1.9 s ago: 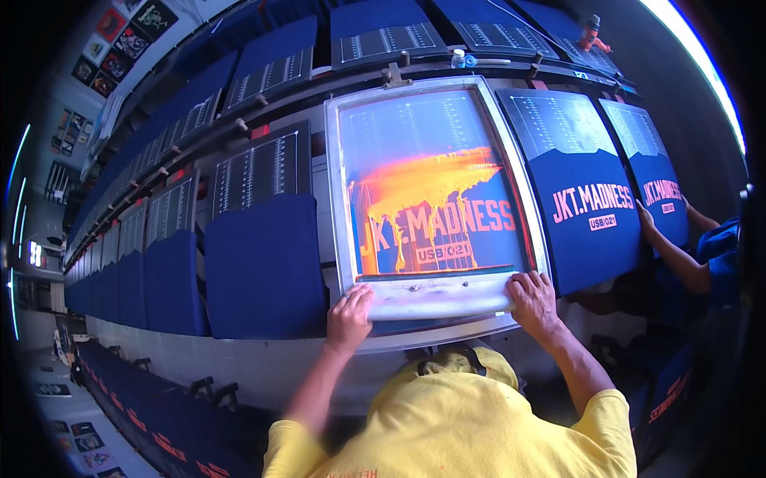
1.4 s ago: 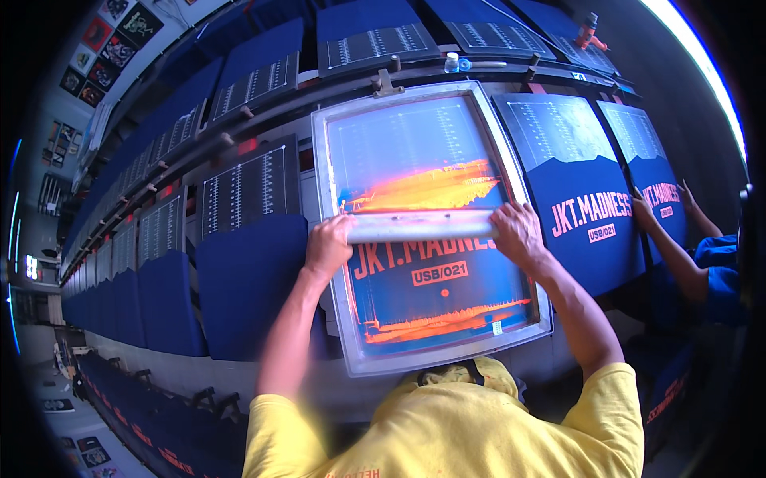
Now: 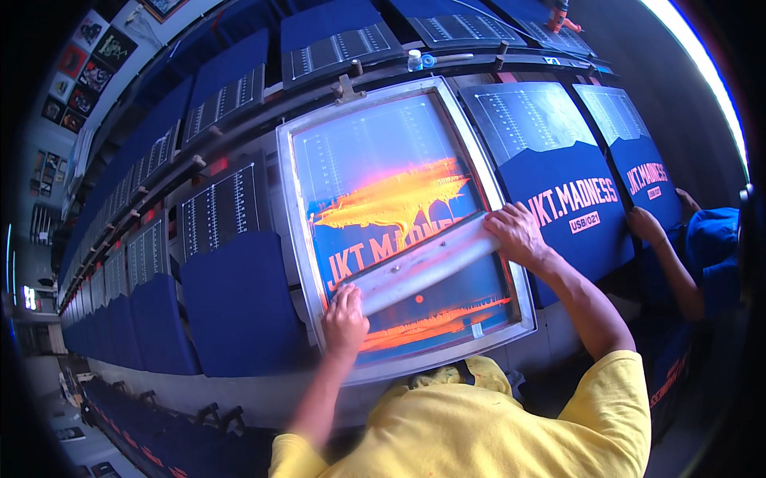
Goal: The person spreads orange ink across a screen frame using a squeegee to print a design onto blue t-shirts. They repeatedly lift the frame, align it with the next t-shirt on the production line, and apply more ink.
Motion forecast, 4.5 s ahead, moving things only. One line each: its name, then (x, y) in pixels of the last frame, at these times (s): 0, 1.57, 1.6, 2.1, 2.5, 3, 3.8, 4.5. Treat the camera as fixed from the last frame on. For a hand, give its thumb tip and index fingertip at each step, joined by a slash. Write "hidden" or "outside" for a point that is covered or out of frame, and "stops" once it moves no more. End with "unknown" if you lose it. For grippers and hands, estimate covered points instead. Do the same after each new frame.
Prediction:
metal squeegee: (421, 265) (397, 250) (395, 242) (405, 279) (430, 351) (409, 285) (387, 213) (408, 268)
left hand: (351, 307)/(355, 289) (316, 268)/(326, 253) (315, 260)/(324, 246) (321, 306)/(331, 287) (353, 376)/(361, 359) (336, 317)/(343, 300) (304, 244)/(315, 228) (312, 301)/(317, 286)
right hand: (497, 237)/(490, 226) (476, 244)/(473, 238) (475, 236)/(472, 230) (491, 259)/(484, 249) (511, 338)/(504, 326) (495, 276)/(487, 259) (470, 197)/(464, 188) (505, 246)/(499, 233)

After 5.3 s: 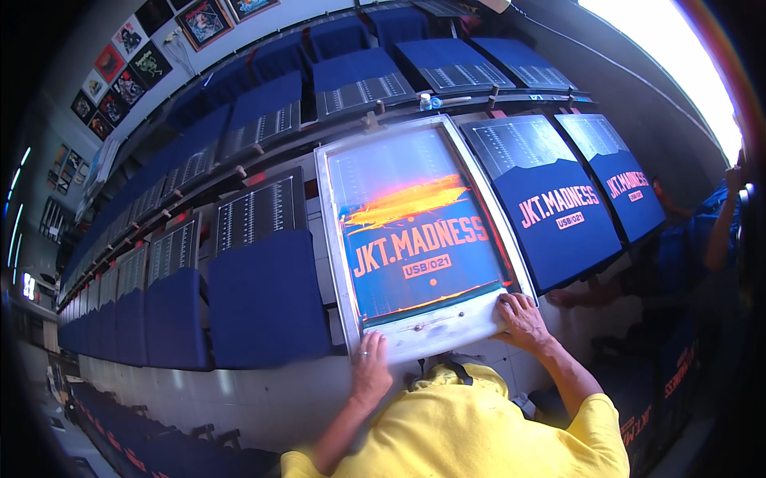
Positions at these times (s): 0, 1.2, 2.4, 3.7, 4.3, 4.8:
screen printing frame: (418, 229) (414, 223) (408, 225) (402, 238) stops
left hand: (381, 363)/(382, 339) (340, 327)/(344, 335) (332, 331)/(335, 332) (333, 338)/(332, 341) (335, 332)/(335, 338) (332, 330)/(336, 341)
right hand: (498, 334)/(498, 304) (522, 261)/(520, 264) (516, 262)/(512, 260) (497, 263)/(494, 261) stops

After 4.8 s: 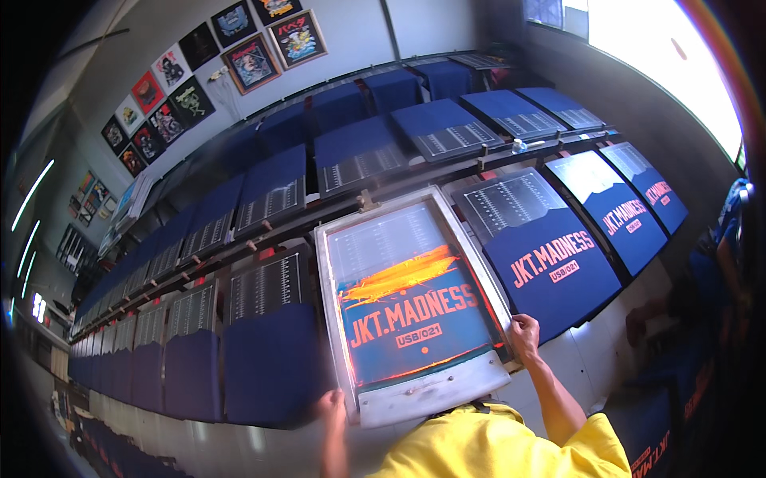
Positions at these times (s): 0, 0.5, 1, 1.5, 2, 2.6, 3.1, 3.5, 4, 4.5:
metal squeegee: (433, 392) (428, 391) (428, 395) (432, 394) (434, 391) (419, 339) (422, 294) (392, 312) (441, 292) (453, 289)
left hand: (338, 388)/(342, 397) (333, 385)/(334, 395) (333, 387)/(335, 396) (338, 388)/(338, 394) (343, 415)/(350, 422) (413, 409)/(430, 414) (421, 407)/(433, 417) (426, 406)/(433, 417) (418, 407)/(426, 417) (417, 407)/(425, 418)
right hand: (514, 321)/(512, 318) (505, 321)/(503, 318) (504, 322)/(503, 318) (511, 321)/(509, 314) (472, 400)/(455, 383) (448, 351)/(445, 340) (447, 314)/(448, 302) (413, 328)/(413, 317) (460, 310)/(463, 303) (469, 309)/(474, 304)

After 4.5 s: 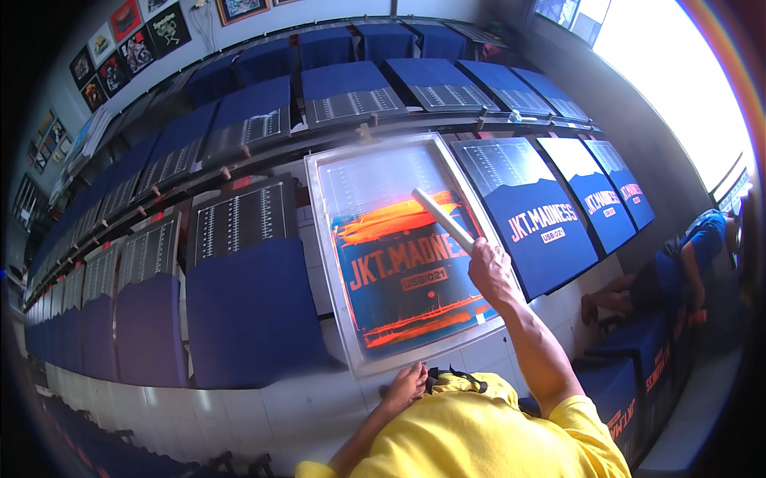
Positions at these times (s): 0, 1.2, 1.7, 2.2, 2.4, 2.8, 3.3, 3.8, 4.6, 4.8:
metal squeegee: (461, 235) (414, 231) (405, 210) (405, 214) (406, 220) (404, 212) (406, 209) (410, 225) (438, 321) (441, 331)
right hand: (477, 257)/(480, 253) (437, 237)/(432, 227) (428, 214)/(420, 201) (428, 214)/(422, 204) (429, 222)/(423, 212) (427, 218)/(423, 205) (428, 211)/(421, 203) (434, 227)/(426, 220) (464, 326)/(457, 312) (462, 344)/(458, 325)

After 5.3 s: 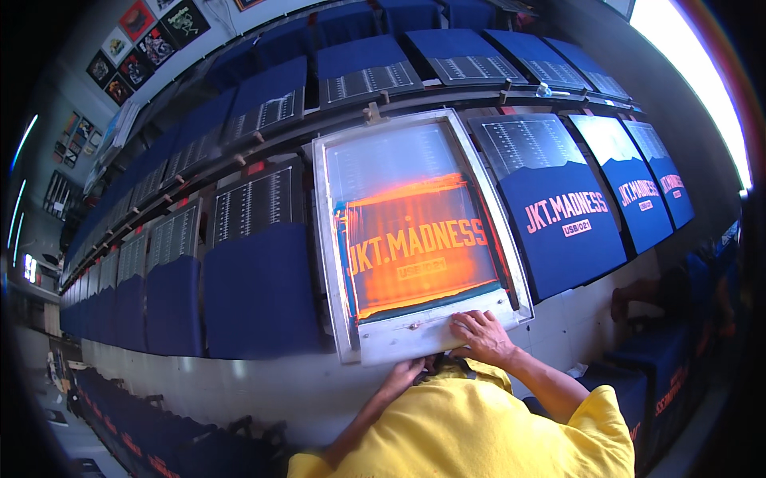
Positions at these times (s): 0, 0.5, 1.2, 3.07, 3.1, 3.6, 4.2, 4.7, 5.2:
metal squeegee: (437, 329) (437, 329) (439, 331) (430, 317) (431, 317) (422, 315) (426, 316) (425, 307) (404, 233)
left hand: (425, 358)/(430, 358) (329, 338)/(326, 332) (336, 338)/(333, 337) (405, 356)/(413, 365) (404, 356)/(413, 364) (364, 341)/(366, 321) (359, 338)/(365, 323) (358, 323)/(363, 312) (339, 244)/(346, 235)
right hand: (455, 354)/(453, 326) (524, 272)/(523, 265) (524, 271)/(521, 268) (457, 318)/(447, 310) (457, 317)/(447, 310) (485, 309)/(474, 292) (499, 310)/(490, 295) (497, 302)/(490, 290) (471, 229)/(469, 225)

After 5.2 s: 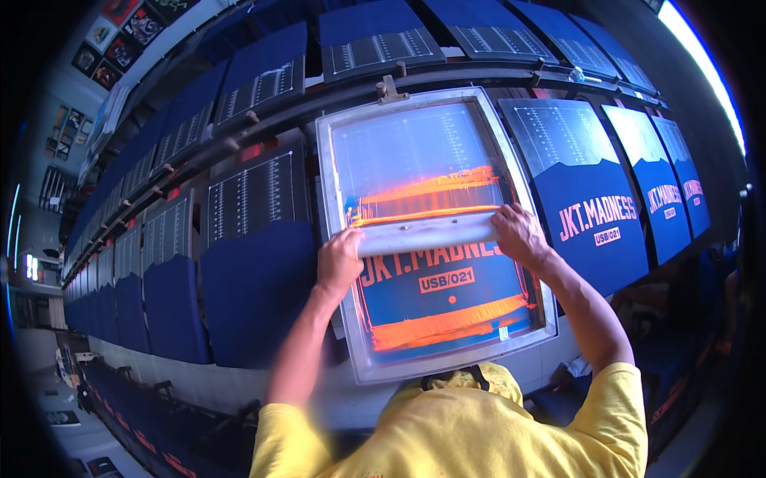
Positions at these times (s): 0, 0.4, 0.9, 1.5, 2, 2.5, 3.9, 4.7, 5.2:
metal squeegee: (426, 234) (432, 234) (465, 337) (454, 257) (438, 236) (446, 330) (461, 329) (438, 219) (450, 333)
left hand: (351, 245)/(360, 236) (350, 251)/(362, 238) (386, 358)/(398, 343) (377, 290)/(384, 271) (358, 262)/(371, 247) (369, 352)/(379, 337) (387, 350)/(397, 335) (361, 242)/(371, 229) (368, 353)/(379, 339)
right hand: (501, 231)/(499, 226) (505, 228)/(502, 220) (534, 332)/(531, 317) (521, 242)/(518, 234) (510, 223)/(506, 218) (520, 324)/(515, 310) (534, 321)/(531, 309) (506, 208)/(503, 204) (523, 333)/(519, 315)

